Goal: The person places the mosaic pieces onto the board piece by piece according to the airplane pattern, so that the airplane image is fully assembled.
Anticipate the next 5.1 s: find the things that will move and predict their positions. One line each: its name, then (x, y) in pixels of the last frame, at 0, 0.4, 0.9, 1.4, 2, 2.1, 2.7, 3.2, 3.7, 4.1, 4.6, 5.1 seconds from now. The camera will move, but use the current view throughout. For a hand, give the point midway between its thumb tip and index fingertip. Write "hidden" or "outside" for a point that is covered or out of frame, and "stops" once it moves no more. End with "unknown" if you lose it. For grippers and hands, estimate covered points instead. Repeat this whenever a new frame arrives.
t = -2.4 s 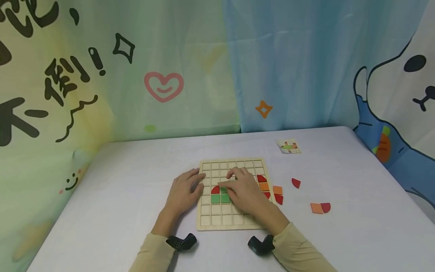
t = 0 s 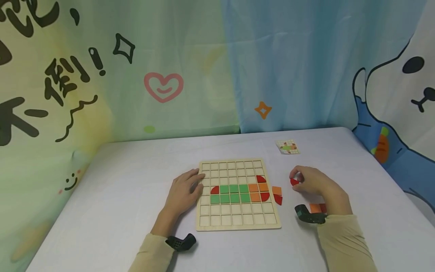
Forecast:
red quarter-circle tile: (294, 181) (291, 178) (282, 168) (252, 170) (224, 187) (223, 190) (216, 196) (217, 199) (214, 199) (211, 199) (206, 199) (205, 199)
right hand: (294, 183) (291, 181) (281, 172) (253, 169) (228, 186) (227, 188) (222, 195) (223, 196) (224, 200) (222, 200) (219, 200) (216, 202)

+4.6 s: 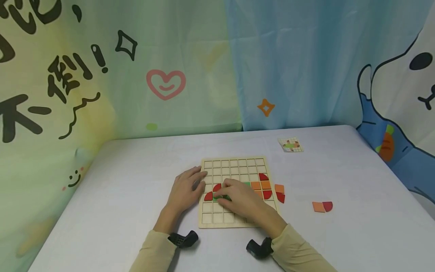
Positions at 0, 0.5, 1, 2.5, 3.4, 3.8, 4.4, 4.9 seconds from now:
orange square tile: (279, 188) (279, 188) (279, 188) (279, 188) (278, 185) (277, 179) (276, 176) (276, 172)
right hand: (221, 198) (218, 199) (218, 202) (282, 186) (280, 182) (280, 179) (281, 176) (280, 172)

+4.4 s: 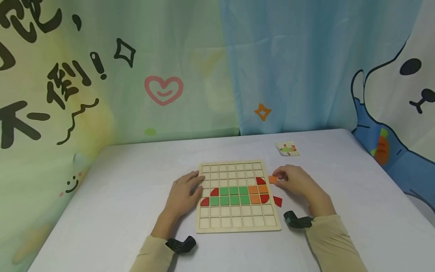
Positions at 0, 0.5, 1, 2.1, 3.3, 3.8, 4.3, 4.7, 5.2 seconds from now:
orange square tile: (273, 179) (273, 175) (266, 170) (243, 174) (235, 180) stops
right hand: (278, 179) (277, 175) (272, 171) (248, 173) (238, 179) stops

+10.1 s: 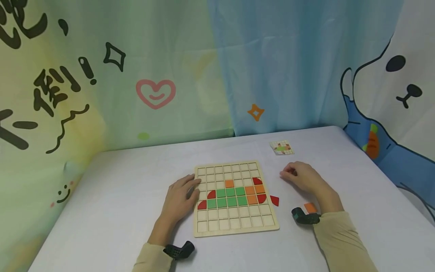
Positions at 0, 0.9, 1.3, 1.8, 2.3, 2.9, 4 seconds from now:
red quarter-circle tile: (287, 172) (276, 171) (264, 170) (237, 175) (234, 177) (234, 173) (231, 176)
right hand: (285, 174) (279, 170) (267, 168) (241, 173) (238, 176) stops

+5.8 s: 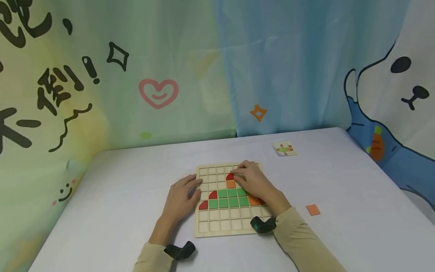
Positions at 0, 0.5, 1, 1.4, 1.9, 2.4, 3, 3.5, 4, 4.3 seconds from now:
orange square tile: (313, 210) (313, 210) (313, 210) (313, 210) (299, 195) (292, 184) (290, 183) (285, 182) stops
right hand: (237, 173) (245, 167) (288, 178) (311, 210) (299, 197) (292, 184) (290, 183) (285, 182) stops

